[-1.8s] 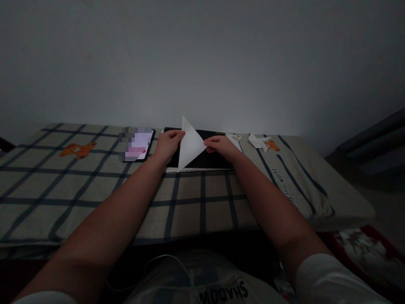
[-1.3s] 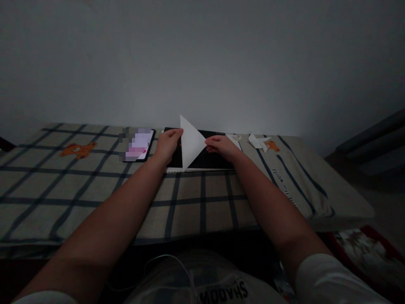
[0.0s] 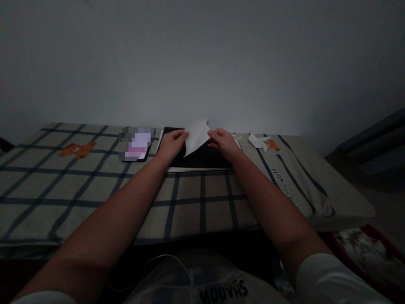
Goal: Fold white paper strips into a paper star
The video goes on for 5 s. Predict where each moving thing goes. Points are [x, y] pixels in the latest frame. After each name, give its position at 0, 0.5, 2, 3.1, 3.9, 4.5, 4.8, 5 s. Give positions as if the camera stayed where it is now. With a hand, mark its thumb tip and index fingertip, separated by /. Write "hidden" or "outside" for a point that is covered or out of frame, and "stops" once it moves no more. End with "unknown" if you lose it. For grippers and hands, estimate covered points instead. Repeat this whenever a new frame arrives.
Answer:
white paper sheet: [197, 137] [192, 129] [197, 134] [199, 137] [198, 140] [197, 144] [197, 145] [197, 147]
left hand: [188, 133]/[189, 132] [177, 130]/[179, 131] [196, 140]/[191, 123] [193, 135]/[195, 132] [198, 143]/[192, 143] [195, 137]/[189, 144] [194, 138]/[192, 142] [194, 137]/[192, 142]
right hand: [208, 132]/[212, 137] [211, 137]/[215, 140] [203, 139]/[202, 145] [203, 139]/[204, 141] [204, 139]/[203, 142] stops

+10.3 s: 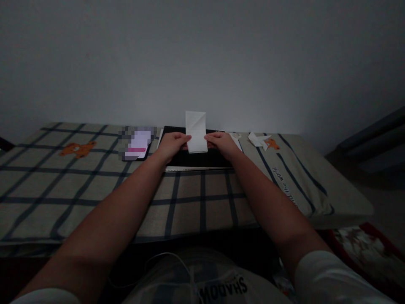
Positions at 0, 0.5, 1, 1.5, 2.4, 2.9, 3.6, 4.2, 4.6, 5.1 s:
white paper sheet: [196, 132] [200, 128] [200, 128] [203, 125] [196, 135] [198, 143] [199, 147] stops

